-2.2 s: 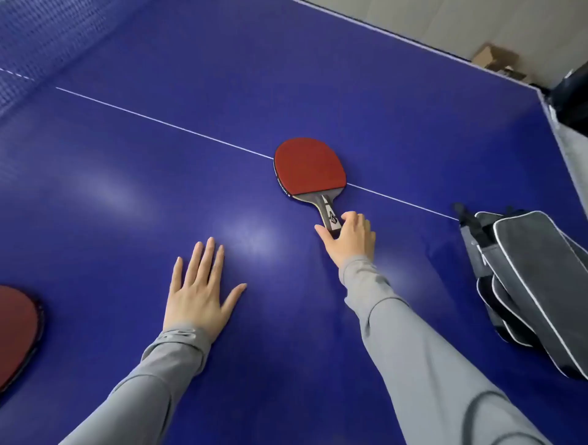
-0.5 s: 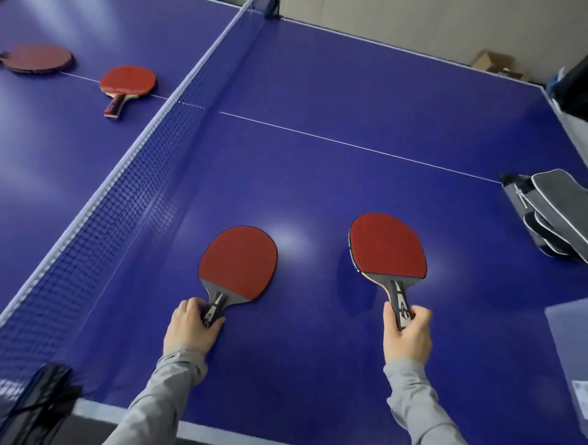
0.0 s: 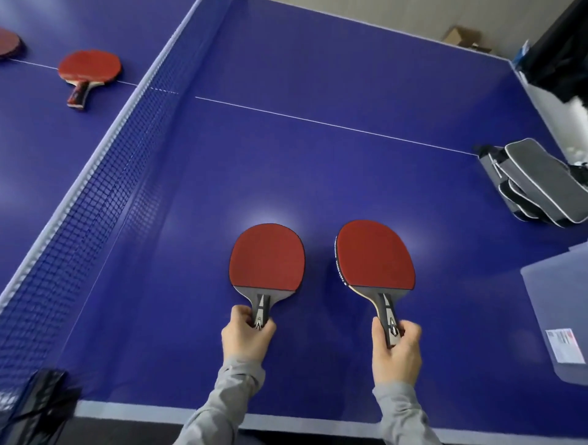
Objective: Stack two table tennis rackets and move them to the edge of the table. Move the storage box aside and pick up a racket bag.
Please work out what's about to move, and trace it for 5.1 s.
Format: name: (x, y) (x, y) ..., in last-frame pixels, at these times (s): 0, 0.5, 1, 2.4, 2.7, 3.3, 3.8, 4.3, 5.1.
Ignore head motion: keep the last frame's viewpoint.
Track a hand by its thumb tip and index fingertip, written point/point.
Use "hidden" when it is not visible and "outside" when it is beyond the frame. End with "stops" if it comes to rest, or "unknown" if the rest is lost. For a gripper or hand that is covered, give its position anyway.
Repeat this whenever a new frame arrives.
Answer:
red table tennis racket with grey handle: (376, 266) (368, 275) (318, 278) (309, 278) (300, 281) (149, 283) (136, 288) (143, 287) (143, 287)
red table tennis racket with grey handle: (266, 266) (300, 279) (291, 303) (301, 280) (294, 283) (152, 286) (141, 291) (148, 291) (148, 291)
left hand: (269, 320)/(255, 317) (317, 348)/(297, 328) (312, 366)/(298, 327) (304, 343)/(294, 332) (285, 343)/(282, 334) (145, 352)/(132, 343) (134, 358)/(121, 355) (147, 356)/(110, 340) (423, 326)/(419, 278)
right hand: (375, 320)/(392, 328) (364, 329)/(380, 336) (311, 324)/(331, 331) (368, 344)/(378, 330) (366, 344)/(378, 321) (348, 351)/(361, 321) (342, 347)/(359, 318) (340, 344)/(358, 314) (489, 355)/(521, 326)

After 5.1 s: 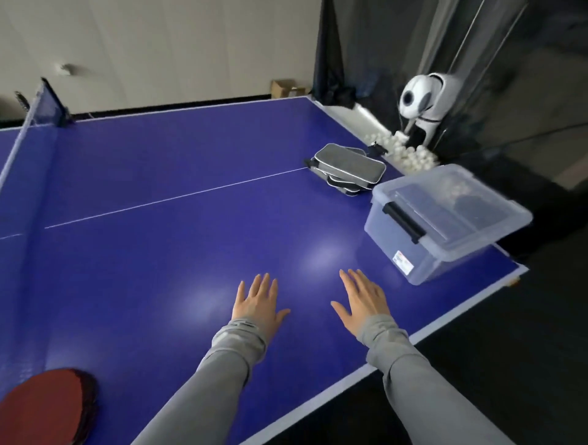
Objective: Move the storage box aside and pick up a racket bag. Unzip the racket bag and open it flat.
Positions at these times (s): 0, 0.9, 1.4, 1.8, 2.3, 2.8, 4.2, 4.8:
grey racket bag with white piping: (349, 164) (349, 164) (349, 164) (349, 164) (349, 164) (346, 169) (306, 300) (263, 325)
left hand: (288, 304)/(274, 273) (440, 219)/(415, 199) (401, 188)/(377, 178) (395, 181)/(371, 180) (405, 172)/(376, 191) (403, 173)/(378, 192) (307, 280)/(288, 287) (261, 299)/(231, 288)
right hand: (333, 297)/(343, 267) (499, 240)/(503, 217) (455, 185)/(454, 169) (416, 165)/(412, 152) (380, 160)/(380, 154) (371, 162)/(374, 155) (357, 247)/(350, 233) (247, 251)/(236, 247)

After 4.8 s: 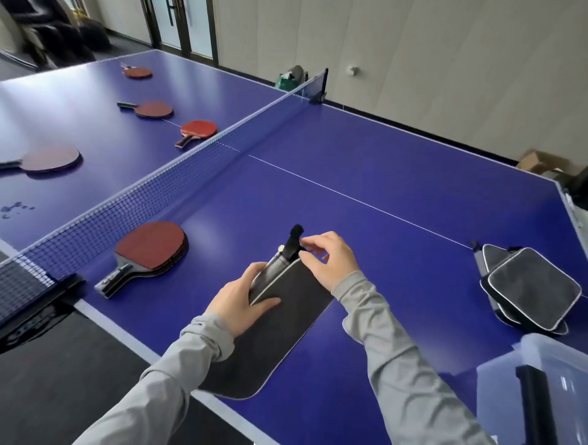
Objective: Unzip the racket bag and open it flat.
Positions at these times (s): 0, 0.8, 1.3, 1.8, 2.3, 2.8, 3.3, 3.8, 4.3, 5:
grey racket bag with white piping: (271, 321) (255, 253) (238, 237) (252, 241) (254, 224) (252, 222) (258, 234) (276, 278) (301, 276) (291, 288)
left hand: (278, 298)/(268, 267) (264, 241)/(269, 218) (238, 211)/(239, 191) (246, 204)/(243, 194) (233, 190)/(224, 192) (225, 204)/(211, 212) (234, 221)/(219, 232) (258, 236)/(253, 236) (304, 257)/(298, 243) (277, 256)/(280, 247)
right hand: (301, 252)/(298, 242) (301, 213)/(305, 210) (319, 225)/(319, 223) (318, 241)/(315, 236) (310, 261)/(307, 258) (283, 281)/(282, 280) (261, 281)/(261, 280) (331, 282)/(328, 278) (300, 288)/(312, 274) (324, 297)/(325, 288)

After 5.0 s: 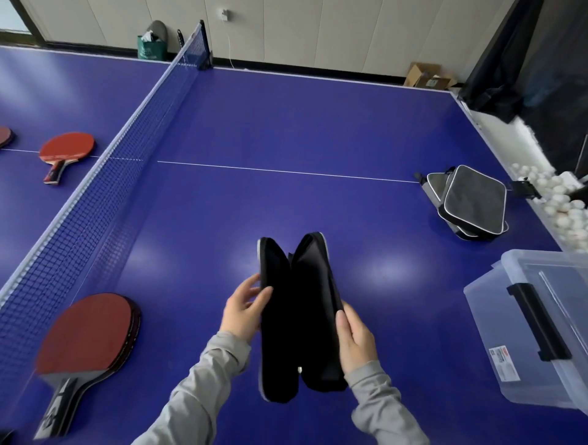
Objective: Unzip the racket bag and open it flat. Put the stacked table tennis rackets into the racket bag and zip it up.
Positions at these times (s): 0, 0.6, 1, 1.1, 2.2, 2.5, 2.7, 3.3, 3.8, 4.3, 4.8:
red table tennis racket with grey handle: (83, 345) (83, 345) (83, 345) (83, 345) (83, 345) (92, 342) (92, 342) (100, 334) (231, 307) (319, 312) (325, 309)
red table tennis racket with grey handle: (89, 350) (89, 350) (89, 350) (89, 350) (89, 350) (97, 347) (96, 347) (105, 339) (235, 313) (321, 317) (327, 314)
grey racket bag with white piping: (299, 317) (288, 331) stops
left hand: (269, 290)/(264, 276) (214, 325)/(208, 299) (275, 358)/(255, 307) (268, 361)/(250, 311) (91, 399)/(40, 381) (88, 408)/(58, 403) (85, 403)/(60, 402) (101, 389)/(80, 398) (233, 364)/(217, 368) (328, 366)/(311, 362) (342, 364)/(326, 360)
right hand: (339, 312)/(333, 298) (376, 346)/(376, 351) (315, 351)/(319, 314) (315, 356)/(319, 318) (309, 346)/(334, 315) (322, 353)/(336, 317) (321, 352)/(336, 319) (325, 350)/(342, 317) (355, 354)/(369, 323) (384, 364)/(394, 332) (378, 366)/(387, 335)

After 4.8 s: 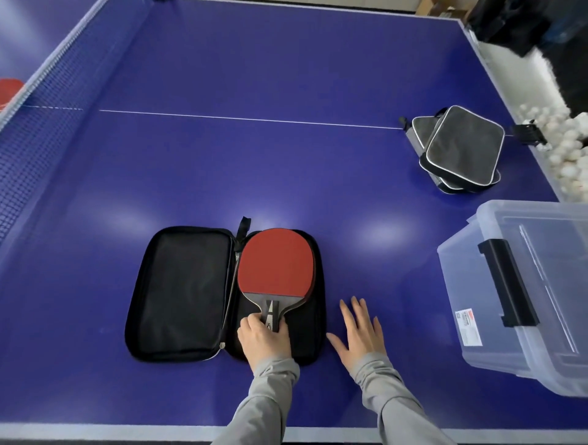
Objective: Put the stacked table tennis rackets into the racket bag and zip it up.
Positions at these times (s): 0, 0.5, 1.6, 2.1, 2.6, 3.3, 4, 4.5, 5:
grey racket bag with white piping: (228, 295) (228, 295) (230, 294) (268, 288) (280, 295) (287, 296) (276, 274) (256, 246) (248, 248)
left hand: (289, 328)/(271, 325) (286, 331)/(262, 318) (179, 331)/(161, 301) (299, 358)/(287, 316) (248, 292)/(225, 279) (269, 284)/(250, 276) (261, 267)/(228, 267) (245, 244)/(213, 261) (232, 243)/(198, 256)
right hand: (329, 330)/(344, 298) (324, 331)/(335, 304) (323, 326)/(336, 300) (287, 289)/(305, 274) (311, 297)/(328, 290) (331, 300)/(332, 282) (333, 295)/(342, 282) (284, 309)/(295, 316) (318, 311)/(320, 319)

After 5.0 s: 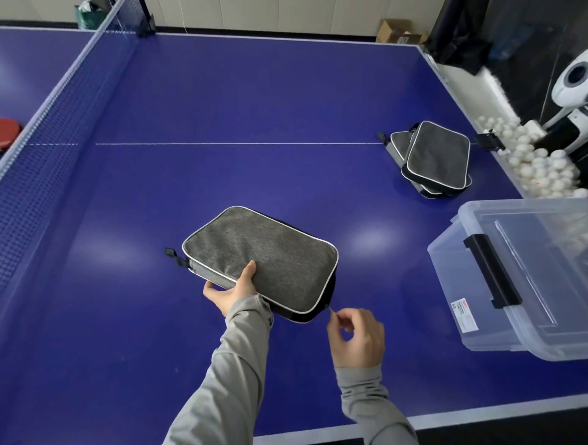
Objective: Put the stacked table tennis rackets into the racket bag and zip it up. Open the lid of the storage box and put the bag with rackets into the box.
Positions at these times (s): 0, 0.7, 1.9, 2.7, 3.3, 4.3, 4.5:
grey racket bag with white piping: (263, 262) (270, 273) (272, 297) (265, 310) (272, 312) (59, 351) (60, 352)
left hand: (251, 259)/(217, 275) (248, 270)/(220, 257) (244, 301)/(233, 260) (261, 312)/(261, 260) (269, 310)/(260, 265) (31, 341)/(13, 320) (32, 345)/(23, 324)
right hand: (337, 312)/(338, 319) (346, 269)/(347, 268) (332, 248)/(330, 242) (313, 229)/(309, 224) (316, 235)/(315, 213) (271, 326)/(282, 293) (268, 334)/(280, 300)

